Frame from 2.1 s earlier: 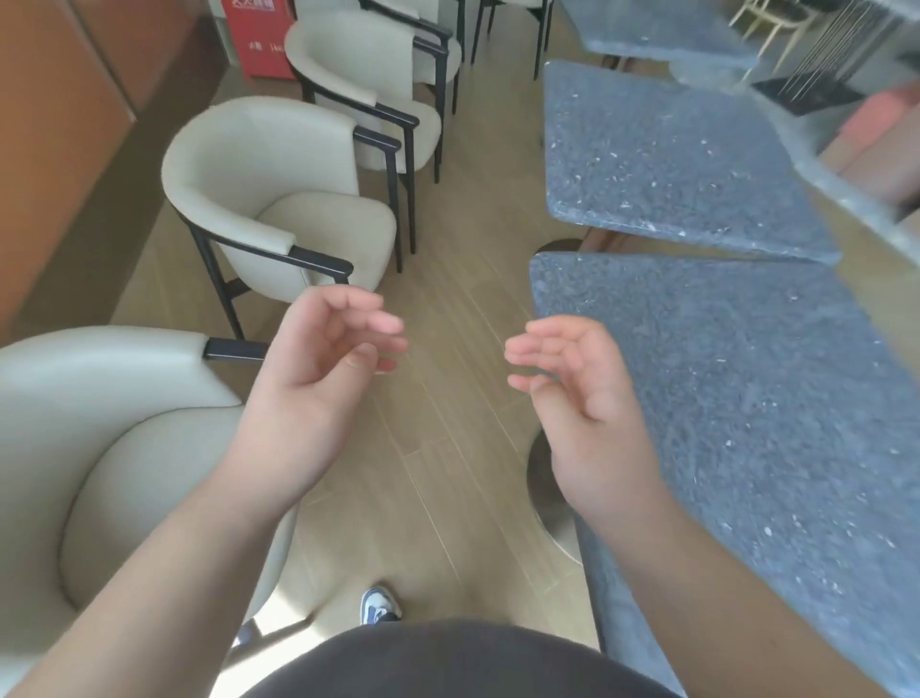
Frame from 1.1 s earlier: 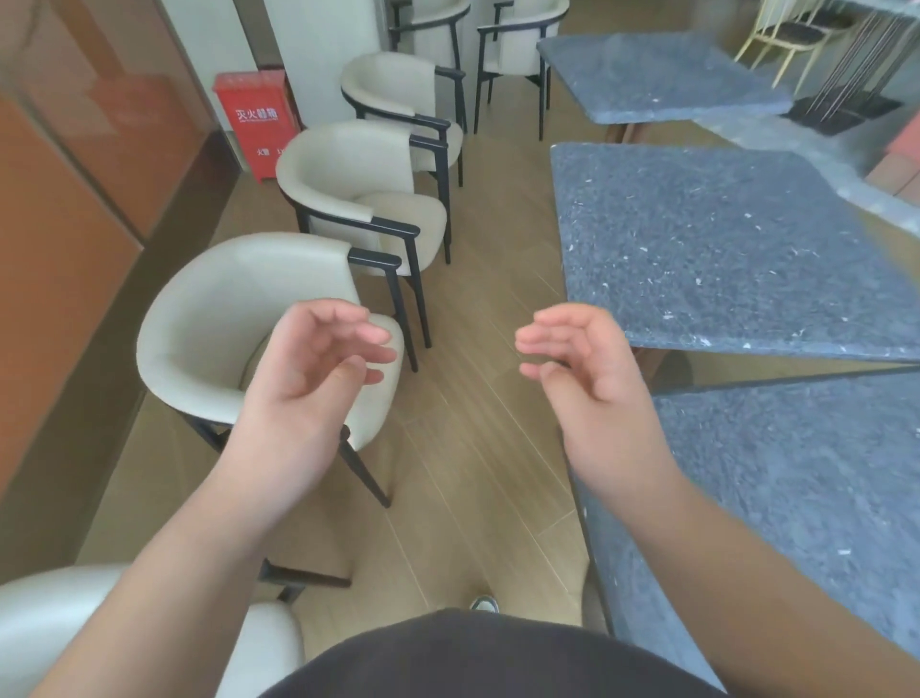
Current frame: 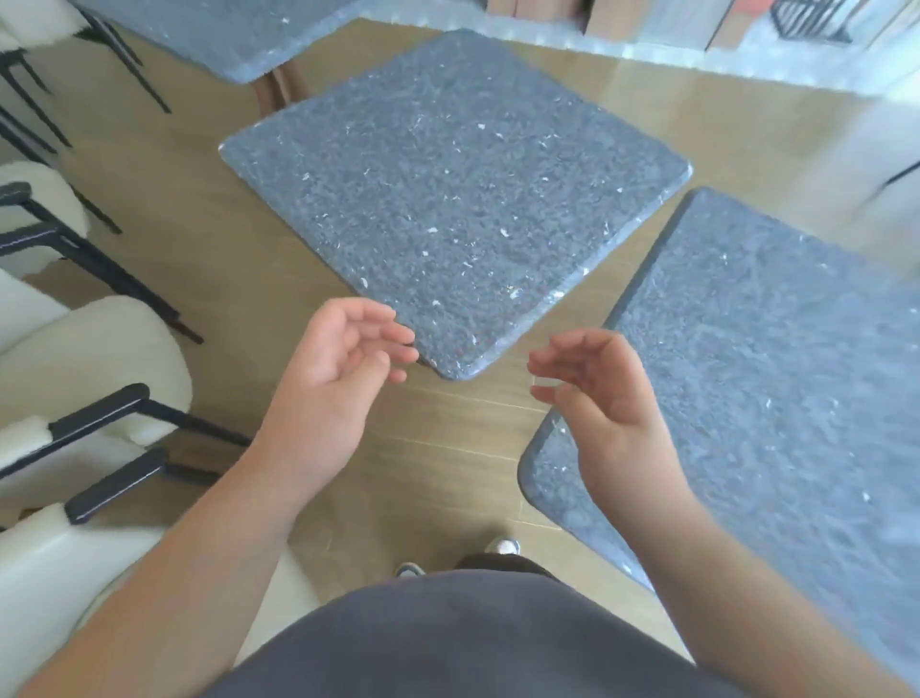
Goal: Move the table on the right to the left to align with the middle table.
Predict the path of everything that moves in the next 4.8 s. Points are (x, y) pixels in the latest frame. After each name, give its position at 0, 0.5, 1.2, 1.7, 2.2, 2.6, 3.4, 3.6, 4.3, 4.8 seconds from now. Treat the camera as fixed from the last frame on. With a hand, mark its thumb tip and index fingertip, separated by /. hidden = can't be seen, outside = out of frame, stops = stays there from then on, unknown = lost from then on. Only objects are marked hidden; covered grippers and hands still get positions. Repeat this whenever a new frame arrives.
square gray speckled stone-top table: (783, 417) (783, 417) (783, 417) (783, 417) (783, 438) (763, 430) (724, 398) (719, 387) (708, 369) (717, 370)
left hand: (374, 357)/(392, 319) (534, 356)/(557, 340) (503, 409)/(513, 408) (524, 448)/(529, 454) (558, 457)/(557, 472) (553, 475)/(557, 485) (535, 438)/(537, 449) (523, 421)/(525, 427) (513, 394)/(513, 400) (515, 389)/(510, 396)
right hand: (565, 397)/(553, 352) (675, 429)/(668, 392) (565, 495)/(572, 469) (556, 538)/(553, 534) (605, 513)/(582, 515) (604, 513)/(584, 508) (583, 478)/(562, 477) (569, 458)/(549, 458) (555, 430)/(538, 434) (551, 433)/(528, 433)

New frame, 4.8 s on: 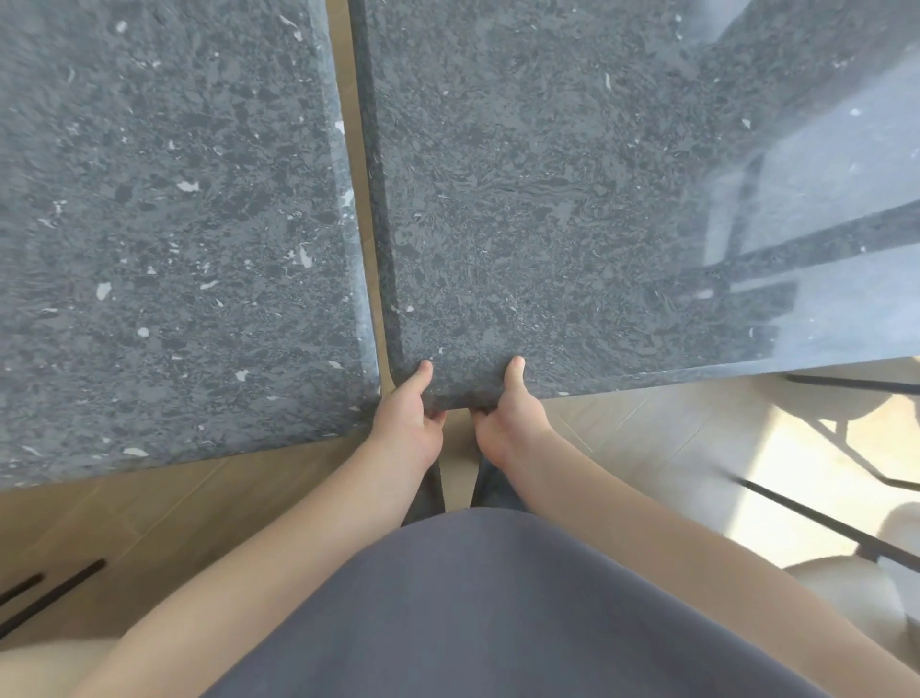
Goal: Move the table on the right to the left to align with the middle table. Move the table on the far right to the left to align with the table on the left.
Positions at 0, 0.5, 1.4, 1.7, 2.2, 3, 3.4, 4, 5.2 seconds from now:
square gray speckled stone-top table: (632, 137) (445, 157) stops
left hand: (435, 362)/(436, 366) (451, 392)/(435, 388) outside outside outside outside outside outside unknown
right hand: (510, 361)/(487, 375) (579, 374)/(554, 387) outside outside outside outside outside outside unknown

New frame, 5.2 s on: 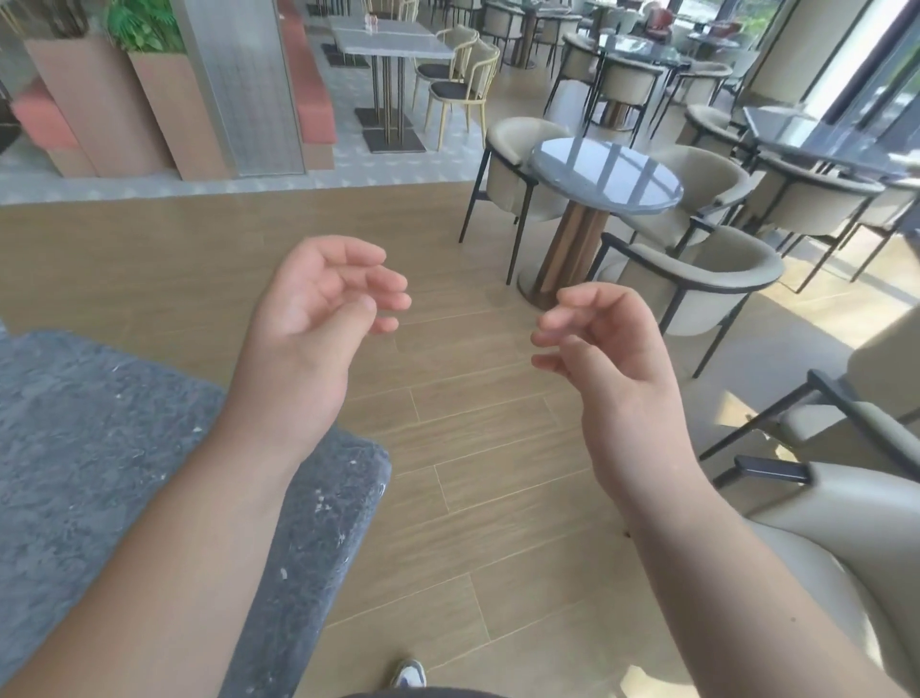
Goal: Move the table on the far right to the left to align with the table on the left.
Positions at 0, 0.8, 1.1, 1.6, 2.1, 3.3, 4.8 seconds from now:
square gray speckled stone-top table: (93, 518) (93, 518) (93, 518) (93, 518) (93, 518) (93, 518) (52, 594)
left hand: (362, 302)/(380, 262) (468, 149)/(475, 126) (427, 149)/(430, 125) (268, 147)/(266, 119) (139, 148)/(127, 130) (108, 306)/(100, 307) (83, 370)/(86, 368)
right hand: (570, 340)/(559, 304) (567, 150)/(561, 133) (513, 140)/(506, 123) (352, 118)/(339, 104) (222, 118)/(202, 104) (62, 272)/(49, 275) (21, 351)/(49, 358)

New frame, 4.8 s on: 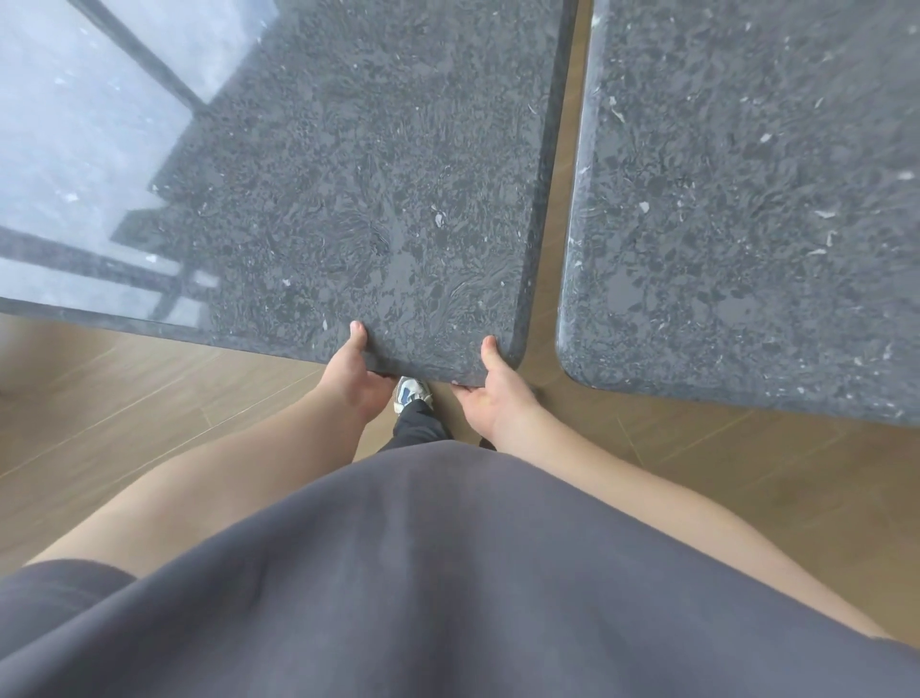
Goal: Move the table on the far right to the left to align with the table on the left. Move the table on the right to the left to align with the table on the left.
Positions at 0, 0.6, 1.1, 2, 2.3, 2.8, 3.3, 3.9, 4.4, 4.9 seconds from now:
square gray speckled stone-top table: (295, 122) (305, 113) (306, 106) (294, 24) stops
left hand: (367, 319)/(385, 332) (394, 312)/(408, 326) (397, 309)/(414, 321) (340, 409)/(354, 389) (184, 504)/(193, 480) outside outside unknown
right hand: (480, 331)/(468, 346) (505, 319)/(494, 339) (513, 316)/(500, 334) (507, 354)/(499, 352) (405, 397)/(383, 379) outside outside unknown

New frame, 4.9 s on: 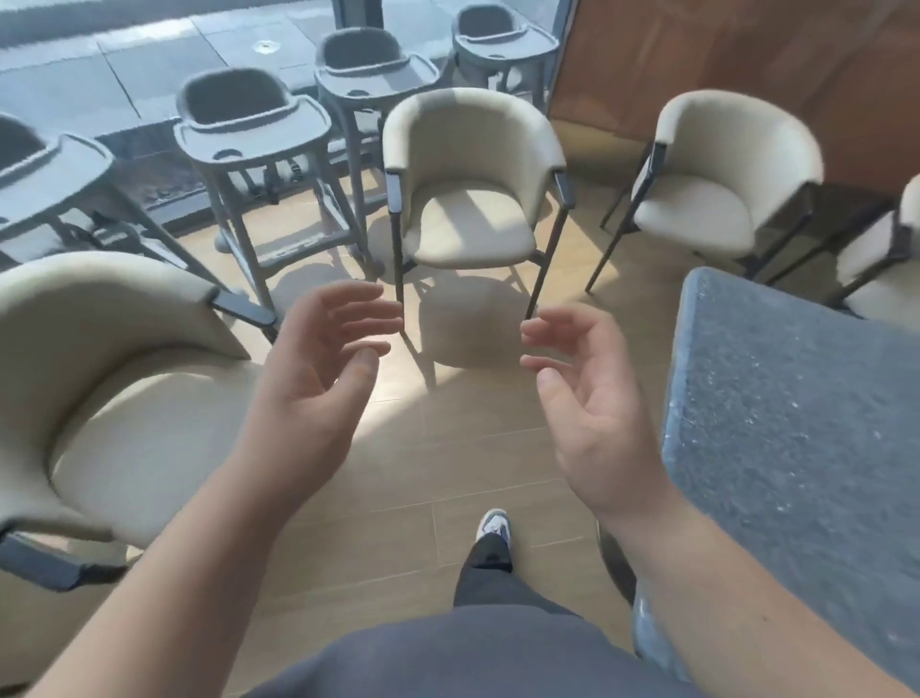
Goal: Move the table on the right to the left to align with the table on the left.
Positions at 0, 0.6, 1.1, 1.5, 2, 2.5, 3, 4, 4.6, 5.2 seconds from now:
left hand: (365, 353)/(376, 300) (585, 127)/(605, 94) (596, 62)/(614, 40) (645, 26)/(664, 10) (812, 53)/(836, 43) (899, 84)/outside outside outside outside outside
right hand: (546, 369)/(541, 314) (684, 167)/(690, 127) (665, 98)/(674, 68) (707, 71)/(720, 51) (845, 118)/(868, 94) (918, 137)/outside outside outside outside outside

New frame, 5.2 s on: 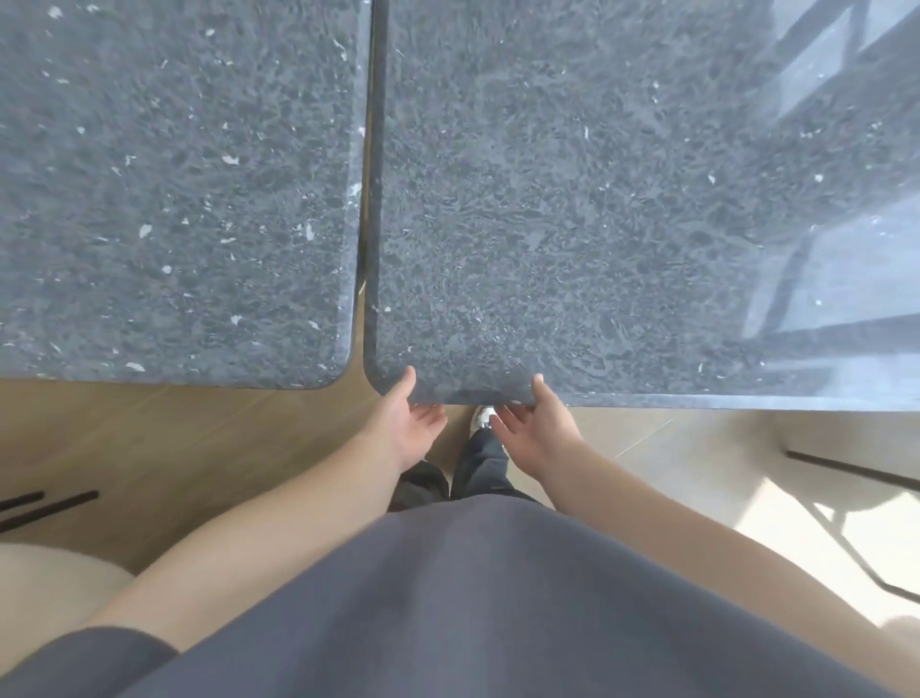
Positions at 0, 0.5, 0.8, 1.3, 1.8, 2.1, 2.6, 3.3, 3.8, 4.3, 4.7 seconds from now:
square gray speckled stone-top table: (654, 165) (647, 163) (630, 166) (624, 169) (635, 163) (650, 159) (653, 143) stops
left hand: (417, 366)/(428, 388) (422, 362)/(427, 366) (422, 361)/(431, 369) (410, 354)/(418, 367) (411, 355)/(417, 363) (407, 366)/(415, 367) (347, 387)/(361, 380) (81, 438)/(86, 418) (48, 430)/(48, 416) (798, 427)/(874, 412) outside
right hand: (530, 372)/(511, 390) (531, 365)/(509, 374) (530, 364)/(514, 373) (519, 359)/(510, 372) (518, 358)/(503, 369) (517, 362)/(498, 383) (494, 357)/(489, 360) (386, 407)/(358, 389) (454, 493)/(415, 465) outside outside

